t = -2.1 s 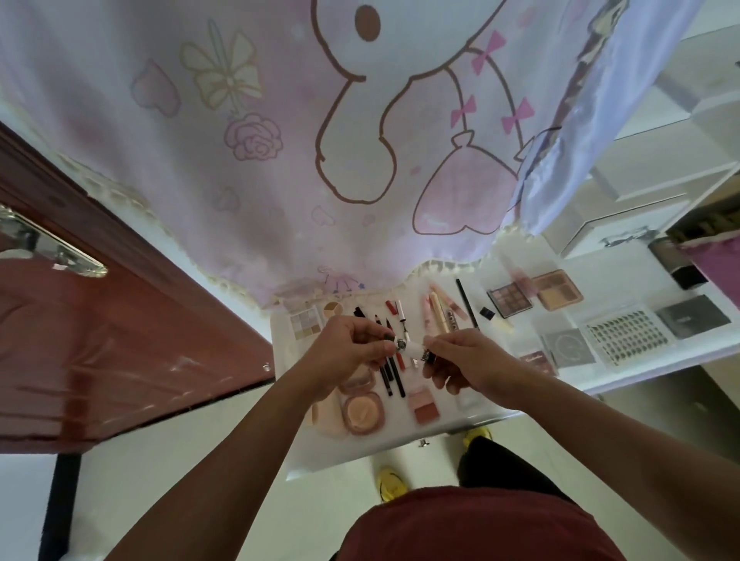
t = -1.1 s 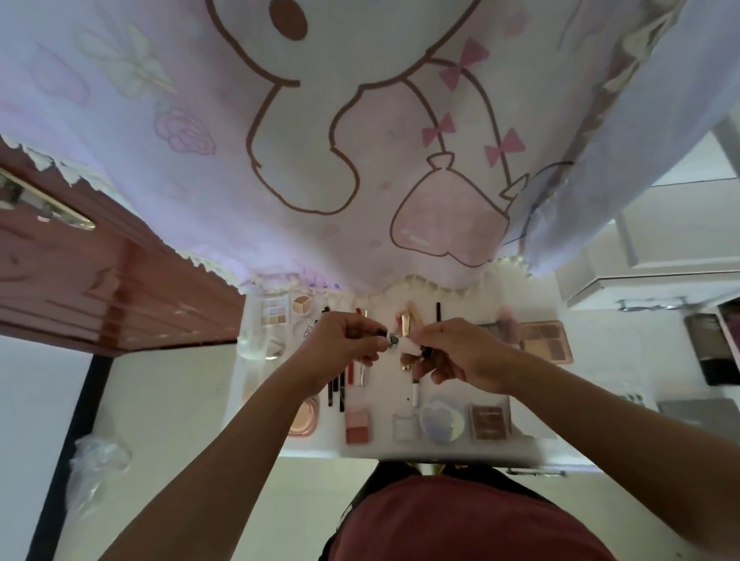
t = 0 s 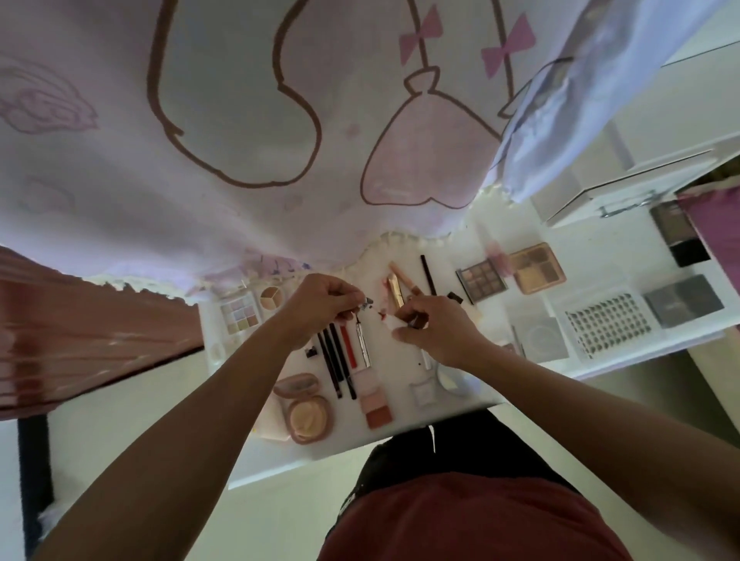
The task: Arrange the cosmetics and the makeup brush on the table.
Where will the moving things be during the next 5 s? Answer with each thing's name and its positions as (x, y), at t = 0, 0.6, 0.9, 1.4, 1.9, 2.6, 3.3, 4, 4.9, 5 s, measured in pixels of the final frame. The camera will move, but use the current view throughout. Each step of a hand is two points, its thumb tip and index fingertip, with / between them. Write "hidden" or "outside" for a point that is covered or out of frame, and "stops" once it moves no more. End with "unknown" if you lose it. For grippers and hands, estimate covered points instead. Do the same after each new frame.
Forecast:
small white tube with black end: (394, 323) (372, 327) (367, 324) (371, 331) stops
pink and silver lip gloss stick: (386, 287) (386, 287) (386, 287) (386, 287) (380, 283) (380, 318) (377, 319) (380, 310) (373, 312) (373, 311)
left hand: (361, 299)/(362, 301) (361, 294)/(362, 291) (362, 291)/(364, 293) (351, 282)/(351, 280) (312, 299)/(314, 296) (366, 318)/(368, 315) (369, 321)/(368, 319) (373, 308)/(374, 312) (367, 310)/(365, 310) (369, 310)/(367, 310)
right hand: (393, 333)/(395, 319) (371, 328)/(378, 328) (365, 320)/(373, 325) (380, 295)/(384, 295) (377, 284)/(392, 281) (392, 324)/(386, 325) (386, 324)/(388, 323) (389, 319)/(395, 315) (388, 313)/(398, 328) (387, 315)/(396, 323)

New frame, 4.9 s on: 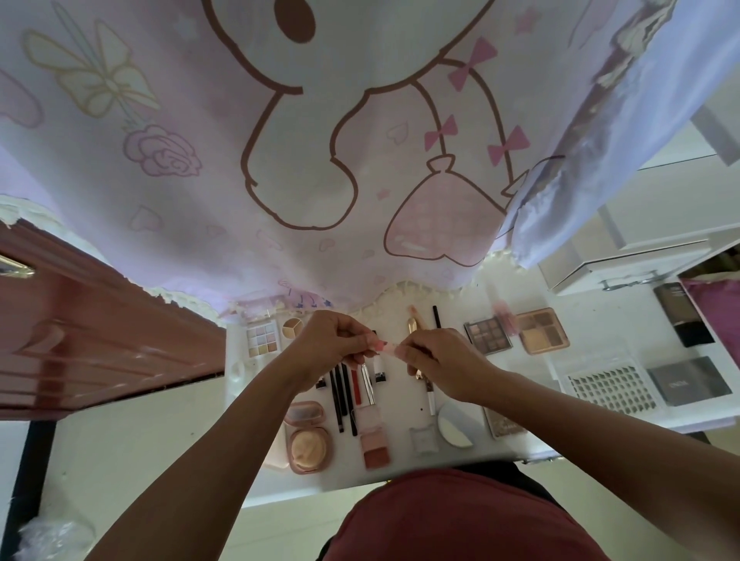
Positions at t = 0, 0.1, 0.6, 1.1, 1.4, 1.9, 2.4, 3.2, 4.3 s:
pink and silver lip gloss stick: (383, 346) (382, 345) (383, 349) (386, 353) (380, 344) (391, 359) (387, 415) stops
translucent pink lip gloss cap: (394, 349) (395, 349) hidden hidden hidden hidden hidden (396, 398) (397, 394)
left hand: (377, 341)/(376, 342) (379, 342)/(377, 342) (378, 344)/(377, 347) (374, 355)/(369, 349) (374, 355)/(369, 356) (358, 367)/(352, 362) (342, 387)/(336, 379) (329, 385)/(325, 379) (347, 386)/(343, 379)
right hand: (395, 347)/(403, 362) (395, 349)/(401, 357) (392, 351)/(396, 350) (435, 347)/(428, 358) (406, 347)/(413, 356) (391, 345)/(402, 356) (384, 396)/(396, 402) (394, 391)/(396, 383) (425, 448)/(424, 419)

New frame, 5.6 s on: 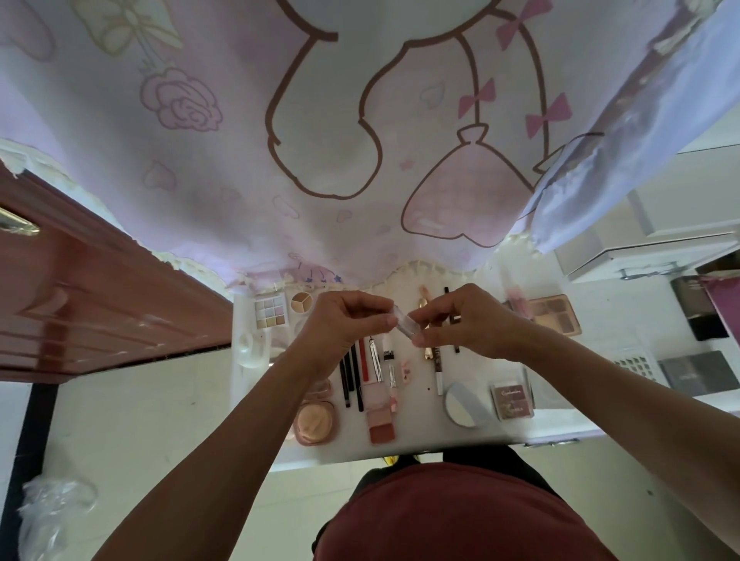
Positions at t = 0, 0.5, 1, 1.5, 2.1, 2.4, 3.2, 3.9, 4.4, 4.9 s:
small clear square compact: (407, 325) (406, 330) (410, 360) (415, 415) stops
gold mascara tube: (428, 349) (428, 349) (428, 349) (428, 349) (428, 349) (418, 340) (424, 292) (419, 325) (418, 323) (425, 321)
gold mascara cap with wand: (423, 303) (423, 303) (423, 303) (423, 303) (423, 303) (419, 308) (390, 304) (392, 313) stops
left hand: (391, 323)/(393, 306) (387, 340)/(390, 320) (382, 369)/(383, 351) (361, 374)/(360, 357) (360, 360)/(358, 345) (345, 344)/(345, 337) (376, 309)/(378, 306) (382, 305)/(384, 310) (382, 301)/(386, 305) (378, 300)/(382, 304)
right hand: (415, 343)/(406, 325) (431, 311)/(428, 322) (432, 330)/(427, 333) (422, 386)/(420, 391) (435, 341)/(433, 344) (416, 334)/(427, 317) (406, 300)/(403, 299) (398, 324)/(405, 329) (406, 315)/(410, 336) (416, 313)/(420, 329)

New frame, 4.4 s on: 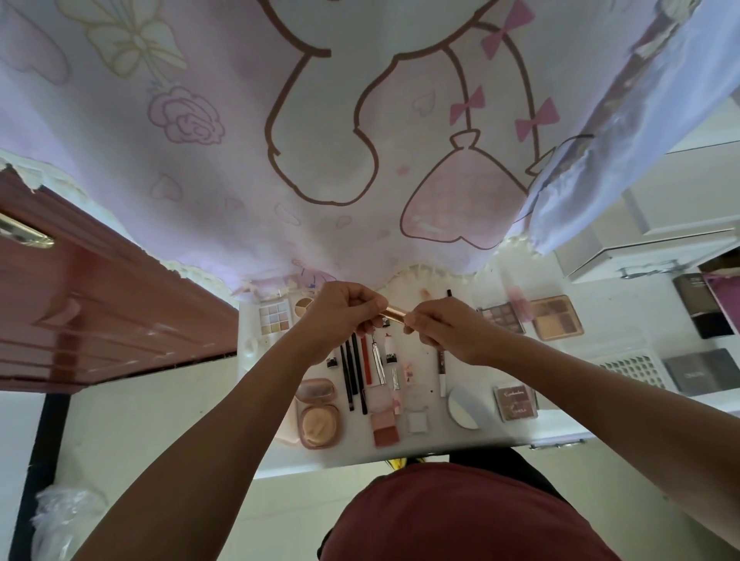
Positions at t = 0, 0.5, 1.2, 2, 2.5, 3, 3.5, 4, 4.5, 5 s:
gold mascara tube: (414, 322) (420, 320) (419, 325) (421, 332) (429, 330) (429, 331) (428, 327) (432, 321) (436, 329) (417, 359)
left hand: (382, 303)/(385, 308) (378, 302)/(382, 306) (377, 306)/(381, 308) (380, 310)/(383, 311) (384, 309)/(388, 310) (385, 309)/(391, 310) (389, 305)/(393, 307) (392, 301)/(395, 306) (390, 296)/(392, 298) (404, 296)/(404, 295)
right hand: (405, 317)/(410, 337) (415, 315)/(420, 330) (412, 315)/(414, 337) (411, 318)/(413, 343) (409, 334)/(415, 330) (420, 316)/(419, 340) (420, 320)/(421, 336) (422, 327)/(428, 328) (428, 333)/(435, 332) (412, 343)/(422, 346)

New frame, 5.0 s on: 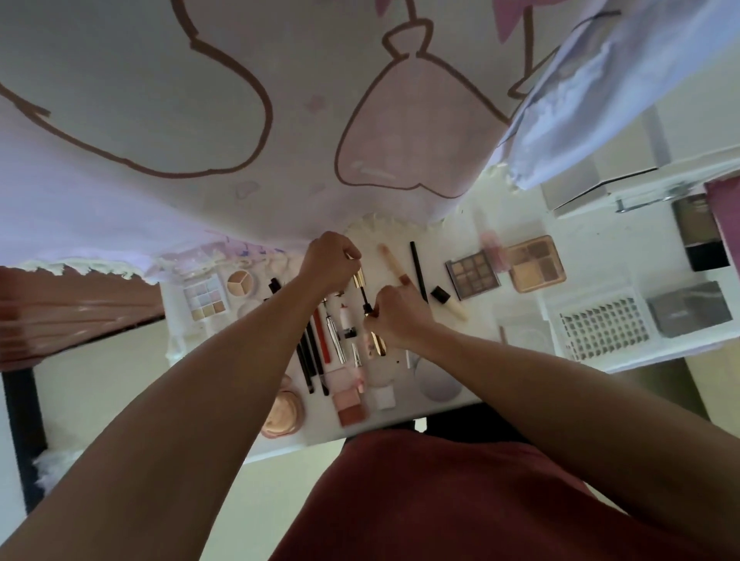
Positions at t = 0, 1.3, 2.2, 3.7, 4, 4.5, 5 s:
peach cosmetic tube: (392, 260) (382, 256) (361, 309) (350, 296) (351, 298) (357, 296) (381, 317)
peach applicator cap: (407, 282) hidden hidden (384, 309) (389, 310) (406, 292) (419, 284)
left hand: (357, 260)/(358, 258) (324, 258)/(324, 259) (336, 309)/(344, 304) (318, 296)/(325, 293) (318, 298)/(325, 293) (327, 310)/(330, 302) (363, 348)/(362, 338)
right hand: (370, 316)/(383, 319) (390, 272)/(401, 273) (373, 318)/(378, 322) (381, 303)/(383, 313) (390, 302)/(389, 317) (406, 284)/(407, 294) (419, 267)/(418, 284)

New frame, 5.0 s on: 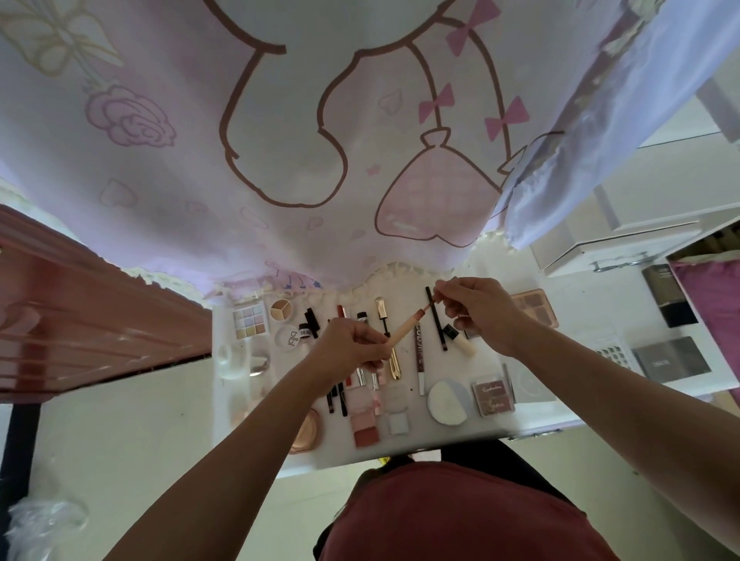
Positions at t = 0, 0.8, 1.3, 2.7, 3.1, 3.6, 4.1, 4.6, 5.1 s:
peach applicator cap: (436, 298) (401, 293) (396, 296) (400, 301) stops
brown patterned pen with white cap: (420, 355) (420, 355) (420, 355) (419, 321) (407, 331) (415, 316) (416, 320) (417, 324) (420, 328)
left hand: (389, 352)/(388, 346) (403, 334)/(401, 342) (399, 339)/(397, 346) (386, 346)/(388, 343) (364, 331)/(367, 331) (377, 311)/(381, 313) (382, 314)/(388, 315) stops
right hand: (436, 287)/(435, 301) (396, 285)/(400, 285) (391, 290)/(401, 290) (450, 299)/(441, 310) (426, 318)/(423, 352) (438, 307)/(431, 335) (436, 317)/(436, 343) (434, 331)/(437, 343) (433, 344)/(438, 343)

